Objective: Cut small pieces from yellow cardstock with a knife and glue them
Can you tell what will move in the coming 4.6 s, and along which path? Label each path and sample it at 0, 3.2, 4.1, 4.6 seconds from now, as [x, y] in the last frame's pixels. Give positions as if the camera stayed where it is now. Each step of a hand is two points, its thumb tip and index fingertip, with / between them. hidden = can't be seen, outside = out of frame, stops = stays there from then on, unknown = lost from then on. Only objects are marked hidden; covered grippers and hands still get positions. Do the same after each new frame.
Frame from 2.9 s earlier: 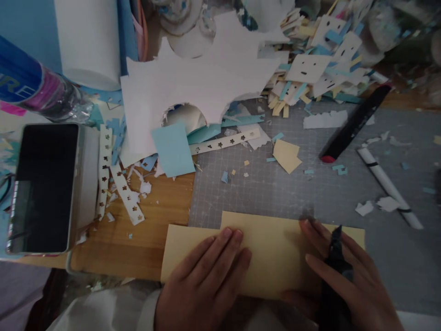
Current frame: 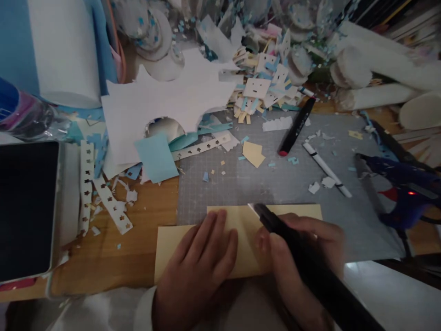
black craft knife: [317, 271] [260, 280] [261, 296] [258, 291]
left hand: [234, 266]/[233, 234] [230, 254]/[232, 235] [220, 273]/[229, 248] [218, 273]/[229, 249]
right hand: [263, 233]/[280, 223] [246, 242]/[250, 263] [241, 247]/[237, 254] [239, 248]/[237, 266]

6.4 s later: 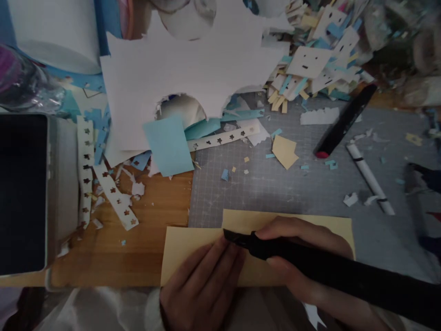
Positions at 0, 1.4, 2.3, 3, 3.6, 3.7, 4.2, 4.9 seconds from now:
black craft knife: [331, 269] [339, 269] [355, 271] [384, 291] [403, 309] [408, 313] [400, 318] [395, 296]
large yellow cardstock sheet: [258, 259] [259, 259] [262, 255] [255, 249] [260, 281] [262, 284] stops
small yellow cardstock piece: hidden hidden hidden hidden hidden hidden [231, 219] [287, 164]
left hand: [229, 285]/[243, 259] [228, 282]/[242, 254] [228, 282]/[243, 253] [238, 286]/[243, 253] [230, 280]/[237, 247] [231, 251]/[235, 221] [242, 228]/[223, 230] [311, 171]/[291, 178]
right hand: [266, 251]/[262, 242] [276, 246]/[275, 241] [295, 253]/[289, 245] [295, 254]/[292, 250] [344, 257]/[352, 234] [349, 260]/[353, 238] [339, 264]/[346, 248] [345, 248]/[346, 229]

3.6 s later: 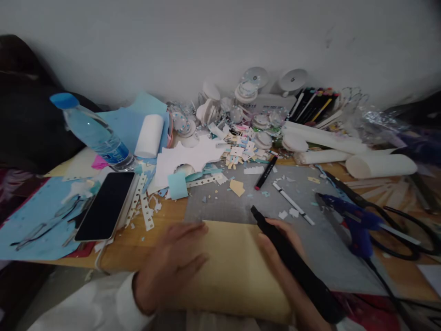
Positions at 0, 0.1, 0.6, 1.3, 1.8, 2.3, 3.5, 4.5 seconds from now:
black craft knife: [295, 262] [298, 264] [296, 270] [297, 261] [304, 261] [299, 281] [276, 275] [292, 263]
small yellow cardstock piece: hidden hidden [209, 225] [234, 190] [234, 181] stops
left hand: [202, 251]/[206, 227] [205, 237]/[208, 217] [211, 221]/[202, 225] [234, 188]/[233, 195] [218, 246]/[228, 229] [233, 293]/[233, 256] [224, 275]/[234, 262] [223, 283]/[232, 264]
right hand: [263, 234]/[267, 223] [265, 236]/[268, 225] [263, 241]/[264, 230] [266, 232]/[267, 223] [272, 233]/[273, 224] [268, 242]/[266, 234] [255, 268]/[254, 244] [264, 249]/[269, 242]

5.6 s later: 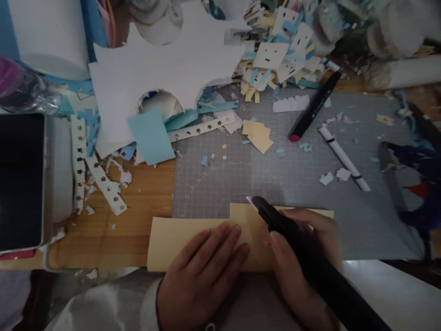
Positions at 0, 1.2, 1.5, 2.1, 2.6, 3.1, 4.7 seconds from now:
black craft knife: [316, 267] [278, 257] [275, 257] [282, 257] [278, 258] [263, 256] [245, 267]
right hand: [271, 233]/[284, 217] [244, 233]/[250, 222] [240, 234]/[249, 234] [247, 233]/[254, 230] [244, 236]/[251, 233] [236, 224]/[237, 229] [238, 226]/[231, 237]

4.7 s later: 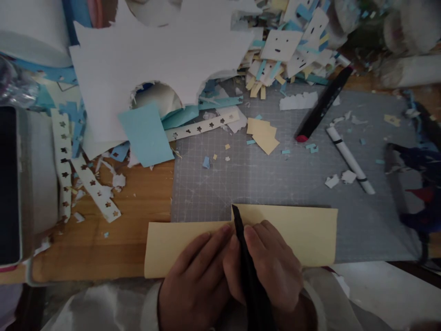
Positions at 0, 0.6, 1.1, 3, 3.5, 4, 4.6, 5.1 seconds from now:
black craft knife: [252, 280] [272, 280] [339, 293] [359, 271] [367, 278] [372, 285] [316, 288] [314, 284]
large yellow cardstock sheet: [241, 243] [241, 243] [247, 246] [263, 247] [262, 250] [268, 249] [262, 246] [262, 244]
left hand: [238, 281]/[244, 254] [239, 281]/[246, 253] [234, 276]/[249, 252] [257, 278]/[266, 256] [228, 276]/[236, 252] [218, 274]/[232, 254] [217, 272]/[231, 253] [215, 269]/[228, 253]
right hand: [242, 234]/[236, 247] [242, 239]/[257, 266] [275, 232]/[288, 220] [302, 228]/[316, 217] [304, 230]/[318, 217] [316, 234]/[324, 212] [271, 245]/[277, 233] [270, 241]/[273, 232]

